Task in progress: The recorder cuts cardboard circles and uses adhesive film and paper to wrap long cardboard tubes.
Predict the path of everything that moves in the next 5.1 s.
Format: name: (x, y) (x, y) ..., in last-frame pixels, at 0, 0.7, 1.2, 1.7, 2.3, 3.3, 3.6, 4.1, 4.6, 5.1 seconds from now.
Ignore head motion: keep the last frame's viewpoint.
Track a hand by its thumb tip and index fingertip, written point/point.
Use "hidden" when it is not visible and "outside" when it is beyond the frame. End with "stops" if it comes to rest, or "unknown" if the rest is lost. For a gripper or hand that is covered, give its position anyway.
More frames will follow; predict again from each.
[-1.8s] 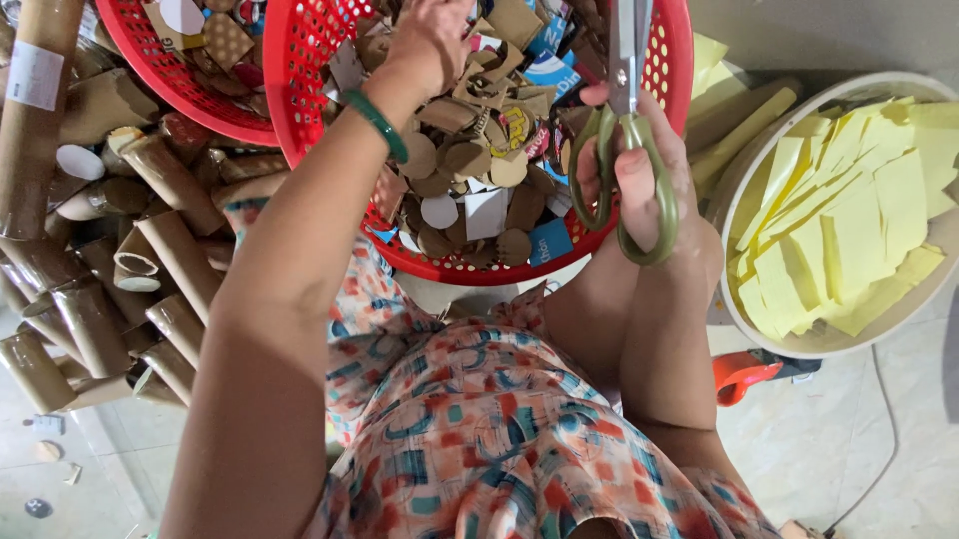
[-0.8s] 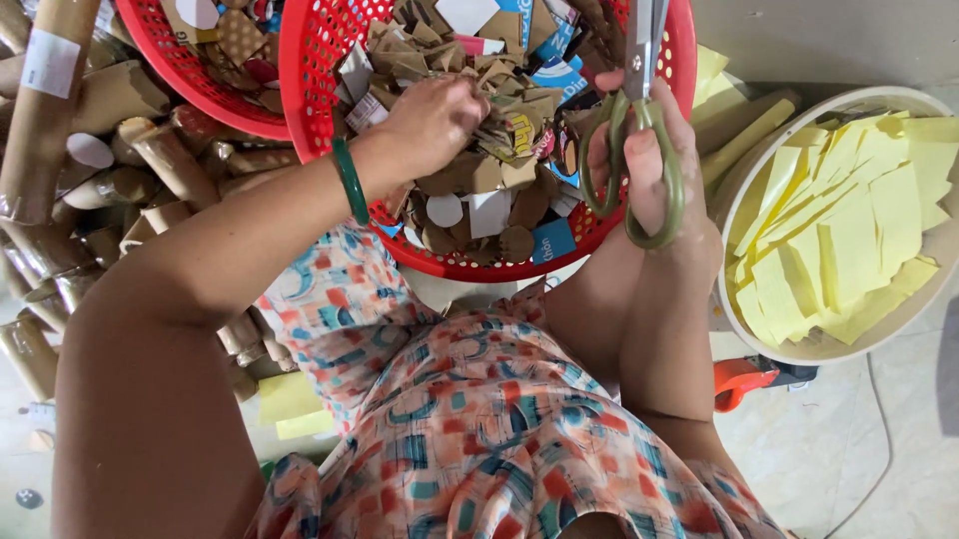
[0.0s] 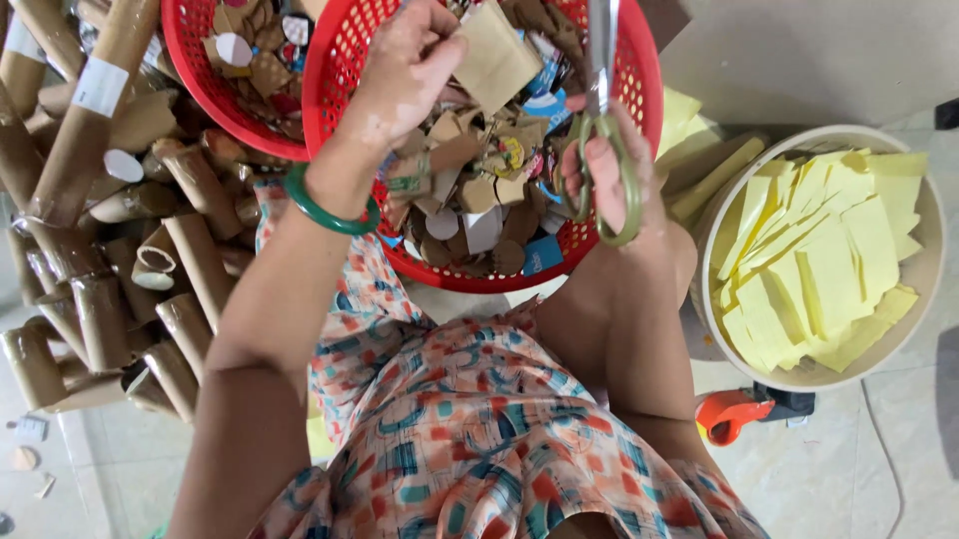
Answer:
green-handled scissors: (598, 108) (565, 119) (550, 120) (551, 121) (550, 119) (545, 124) (540, 125) (547, 128) stops
brown cardboard piece: (491, 57) (508, 45) (476, 38) (479, 37) (496, 40) (473, 45) (466, 40) (479, 55) (477, 57) (489, 55)
left hand: (460, 42)/(458, 36) (517, 56)/(505, 32) (490, 50)/(477, 16) (489, 55)/(470, 15) (501, 57)/(505, 35) (488, 65)/(474, 19) (484, 54)/(470, 25) (495, 64)/(490, 38) (491, 72)/(487, 46) (500, 67)/(496, 41)
right hand: (590, 138)/(570, 110) (556, 175)/(546, 98) (546, 173)/(526, 128) (560, 173)/(527, 119) (539, 174)/(531, 93) (543, 175)/(521, 124) (535, 178)/(519, 126) (549, 176)/(524, 125) (553, 178)/(522, 136) (561, 174)/(523, 130)

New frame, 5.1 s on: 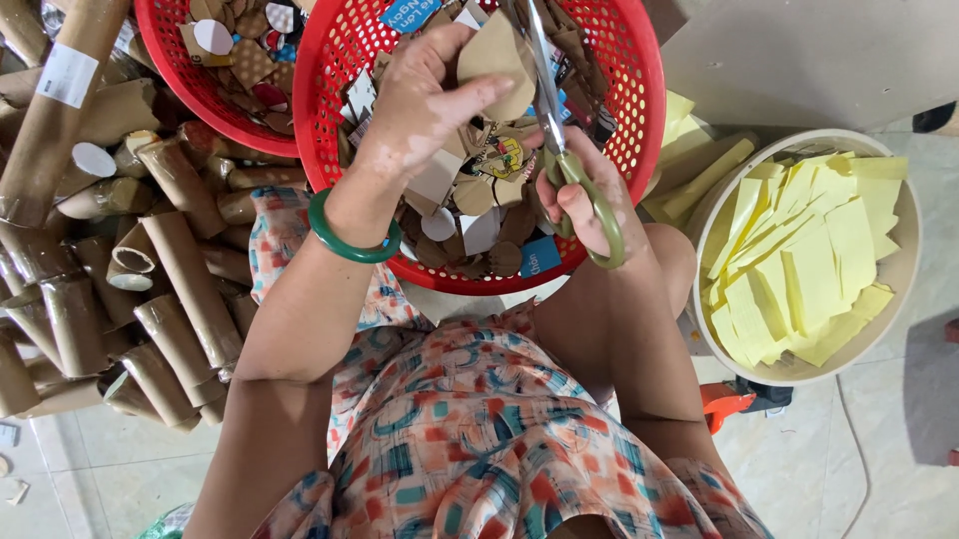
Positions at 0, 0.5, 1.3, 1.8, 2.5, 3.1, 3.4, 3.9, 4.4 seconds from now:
green-handled scissors: (557, 147) (558, 140) (558, 150) (550, 150) (554, 149) (562, 133) (578, 119) (594, 110) (568, 127)
brown cardboard piece: (496, 69) (503, 71) (499, 78) (493, 89) (493, 88) (496, 79) (506, 74) hidden hidden
left hand: (507, 81)/(504, 55) (507, 77)/(508, 63) (512, 85)/(518, 65) (504, 89)/(508, 80) (503, 87)/(505, 79) (502, 80)/(506, 54) (487, 109)/(475, 71) (450, 135)/(461, 99) (467, 39)/(490, 28)
right hand: (568, 196)/(527, 145) (568, 198)/(529, 135) (557, 198)/(528, 141) (557, 210)/(523, 134) (561, 200)/(525, 149) (556, 175)/(537, 139) (569, 147)/(556, 116) (584, 142)/(570, 104) (549, 161)/(546, 125)

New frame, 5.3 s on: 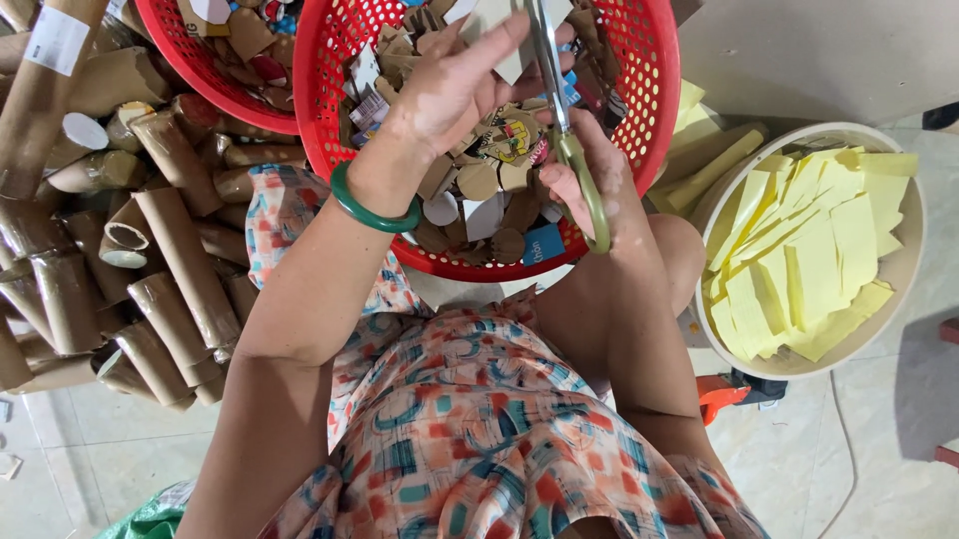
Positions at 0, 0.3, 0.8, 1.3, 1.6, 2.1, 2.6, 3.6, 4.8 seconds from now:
green-handled scissors: (562, 126) (585, 111) (569, 116) (575, 115) (573, 117) (567, 122) (568, 121) (579, 117) (569, 121)
grey cardboard piece with red printed side: (512, 30) (513, 26) (526, 37) (526, 44) (511, 40) (500, 36) (501, 25) (518, 43) (508, 50)
left hand: (504, 14)/outside (505, 28)/(514, 5) (525, 53)/(530, 27) (531, 51)/(531, 25) (522, 41)/(519, 0) (515, 29)/outside (509, 13)/outside (528, 32)/(514, 16) (520, 35)/(513, 12)
right hand: (536, 170)/(544, 120) (570, 155)/(562, 86) (549, 158)/(557, 86) (564, 165)/(553, 93) (568, 171)/(545, 107) (555, 177)/(541, 113) (560, 171)/(542, 115) (582, 174)/(550, 108) (575, 184)/(542, 115)

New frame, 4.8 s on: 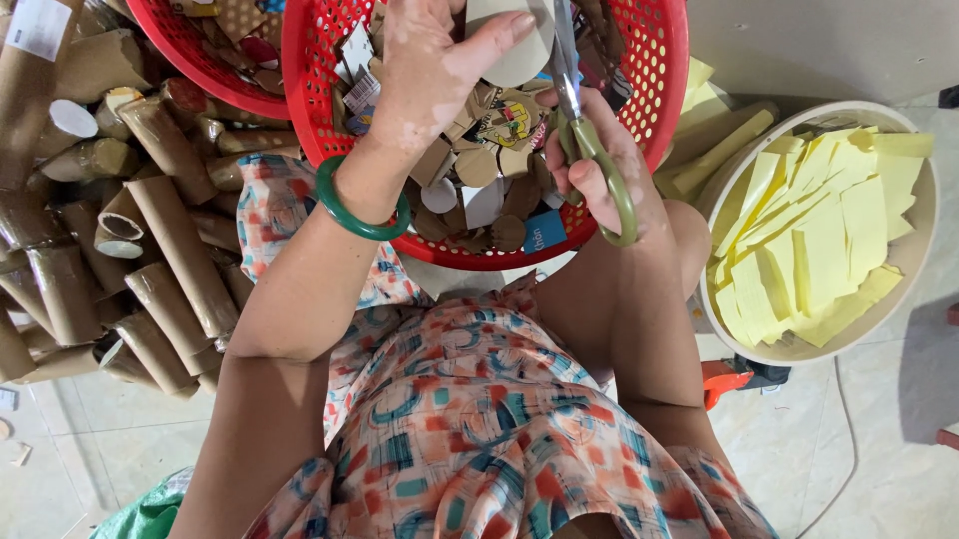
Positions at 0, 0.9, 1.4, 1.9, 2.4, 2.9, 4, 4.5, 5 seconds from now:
green-handled scissors: (572, 111) (564, 110) (570, 106) (570, 109) (575, 107) (574, 108) (586, 112) (631, 107) (624, 104)
grey cardboard piece with red printed side: (509, 37) (507, 37) (510, 38) (507, 28) (510, 32) (513, 38) (524, 42) (486, 61) (486, 61)
left hand: (522, 21)/outside (516, 9)/outside (526, 16)/outside (504, 11)/outside (518, 27)/outside (518, 33)/outside (518, 24)/(510, 12) (489, 104)/(476, 55) (474, 110)/(476, 30)
right hand: (578, 176)/(544, 105) (565, 178)/(543, 96) (577, 176)/(547, 105) (570, 166)/(540, 111) (578, 168)/(545, 105) (578, 169)/(546, 101) (581, 164)/(556, 114) (620, 147)/(602, 96) (615, 147)/(595, 95)

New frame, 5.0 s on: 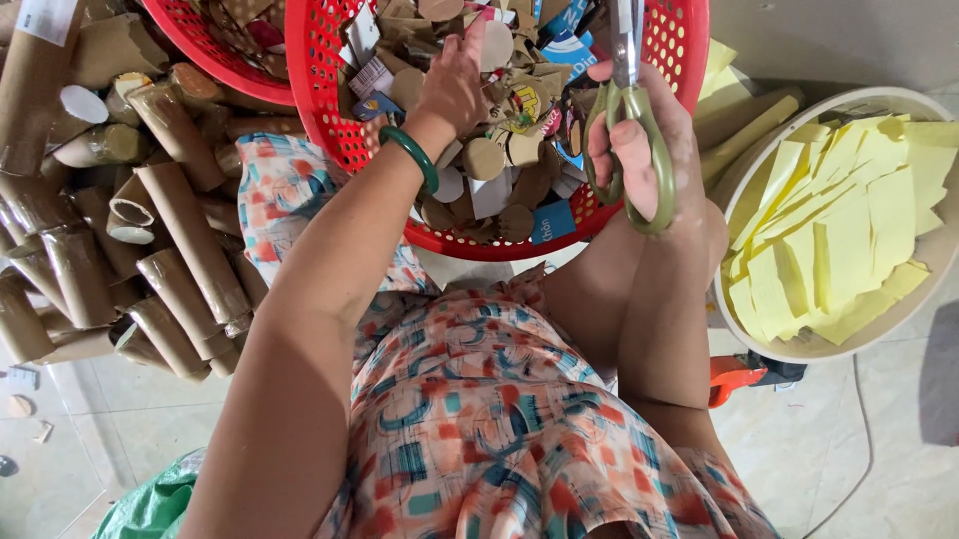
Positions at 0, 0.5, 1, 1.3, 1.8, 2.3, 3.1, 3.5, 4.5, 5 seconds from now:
green-handled scissors: (625, 81) (626, 90) (617, 88) (587, 114) (587, 154) (600, 136) (603, 111) (597, 126) (597, 125) (584, 120)
black and white cardboard piece: hidden (549, 41) (523, 2) (520, 23) (525, 68) (538, 74) (533, 32) (529, 44) (538, 46) (516, 31)
left hand: (477, 96)/(477, 12) (527, 27)/outside outside (516, 31)/(521, 3) (526, 71)/(525, 44) (543, 80)/(543, 42) (528, 33)/outside (531, 39)/outside (540, 26)/(524, 9) (528, 39)/(518, 4)
right hand: (614, 126)/(596, 74) (620, 139)/(597, 83) (618, 146)/(585, 78) (598, 181)/(555, 111) (598, 218)/(558, 146) (614, 202)/(563, 136) (626, 179)/(566, 104) (601, 189)/(561, 126) (606, 184)/(561, 121) (575, 184)/(556, 115)

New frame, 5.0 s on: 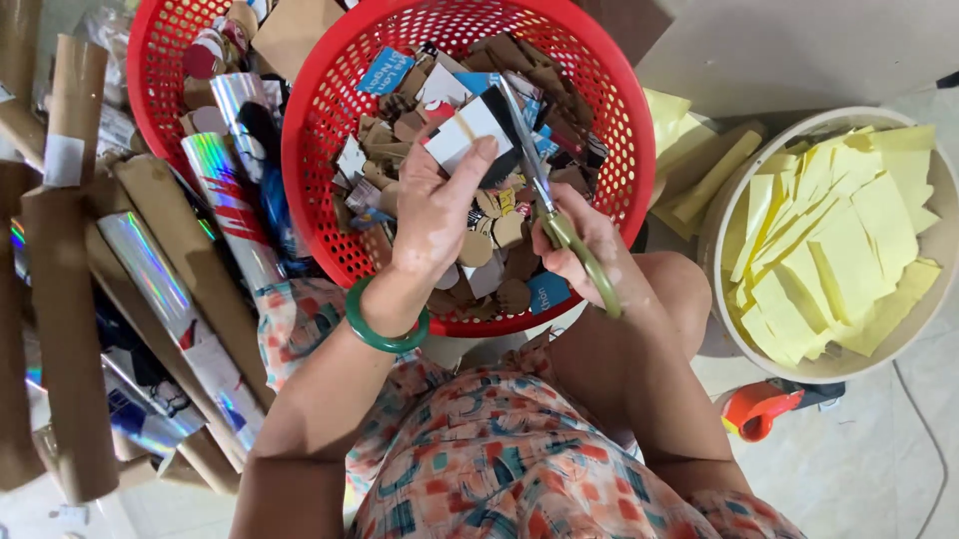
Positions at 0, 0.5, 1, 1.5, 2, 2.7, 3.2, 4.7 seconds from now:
green-handled scissors: (547, 204) (551, 211) (551, 214) (547, 216) (547, 199) (558, 204) (559, 202) (595, 175)
black and white cardboard piece: (475, 138) (470, 153) (465, 153) (469, 161) (488, 138) (497, 149) (504, 154) (476, 136)
left hand: (485, 144)/(474, 114) (490, 160)/(491, 142) (482, 162)/(467, 120) (487, 173)/(480, 142) (501, 157)/(504, 144) (504, 169)/(509, 143) (511, 174)/(512, 145) (463, 143)/(467, 146)
right hand: (542, 269)/(526, 196) (553, 274)/(527, 211) (558, 269)/(528, 213) (553, 280)/(524, 217) (562, 261)/(519, 186) (566, 270)/(532, 198) (579, 264)/(534, 181) (604, 225)/(559, 176)

